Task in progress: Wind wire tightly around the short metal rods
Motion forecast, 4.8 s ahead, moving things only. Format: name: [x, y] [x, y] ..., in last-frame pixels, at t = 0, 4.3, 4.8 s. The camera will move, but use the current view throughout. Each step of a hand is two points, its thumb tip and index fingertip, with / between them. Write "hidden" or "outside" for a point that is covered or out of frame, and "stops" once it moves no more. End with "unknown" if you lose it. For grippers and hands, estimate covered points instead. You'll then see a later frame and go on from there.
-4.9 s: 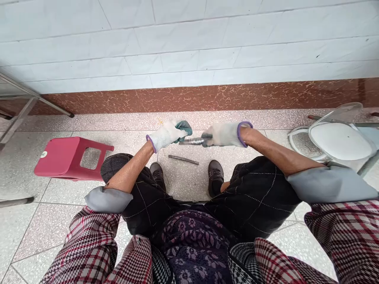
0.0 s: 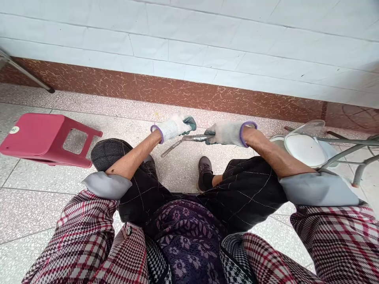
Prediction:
short rod with shiny wire coil: [201, 138] hidden [204, 112]
short rod with a little wire: [172, 148] [175, 135] [187, 139]
left hand: [190, 131]/[194, 130] [189, 133]/[192, 132] [196, 125]/[194, 125]

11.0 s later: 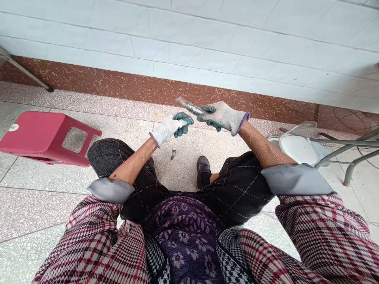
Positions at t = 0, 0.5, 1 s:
left hand: [188, 123]/[191, 123] [188, 134]/[189, 130] [191, 128]/[192, 125]

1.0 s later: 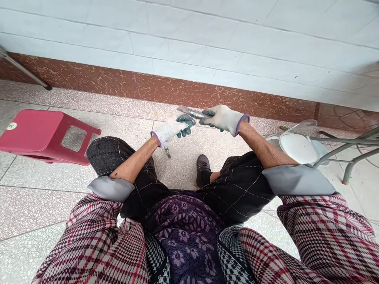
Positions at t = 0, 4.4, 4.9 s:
short rod with shiny wire coil: [200, 115] [205, 106] [210, 105]
short rod with a little wire: [166, 149] [177, 133] [190, 139]
left hand: [191, 126]/[192, 124] [189, 104]/[189, 102] [199, 104]/[205, 98]
right hand: [197, 121]/[199, 120] [198, 107]/[200, 114] [212, 103]/[202, 117]

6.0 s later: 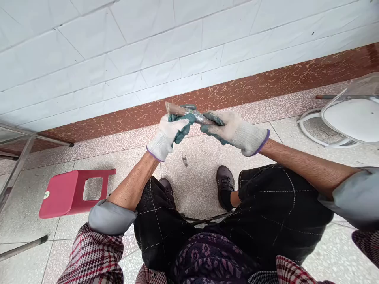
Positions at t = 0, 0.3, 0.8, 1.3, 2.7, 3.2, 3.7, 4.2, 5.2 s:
short rod with shiny wire coil: [200, 118] [200, 121] [199, 118] [199, 121] [192, 132] [197, 168] [197, 139] [198, 131] hidden
short rod with a little wire: [185, 161] [187, 161] [191, 169] [182, 180] [174, 183] [182, 182] [179, 174] [178, 178] [172, 176]
left hand: [195, 117]/[192, 117] [194, 119]/[192, 118] [185, 118]/[187, 119] [187, 138]/[191, 138] [184, 142]/[185, 145] [186, 156]/[190, 156] [181, 143]/[185, 142] [181, 142]/[184, 141] [178, 154]/[181, 153]
right hand: [200, 130]/[205, 130] [199, 133]/[206, 132] [199, 129]/[204, 130] [200, 135]/[206, 136] [191, 145]/[199, 143] [204, 181]/[206, 173] [203, 145]/[207, 144] [202, 140]/[205, 139] unknown

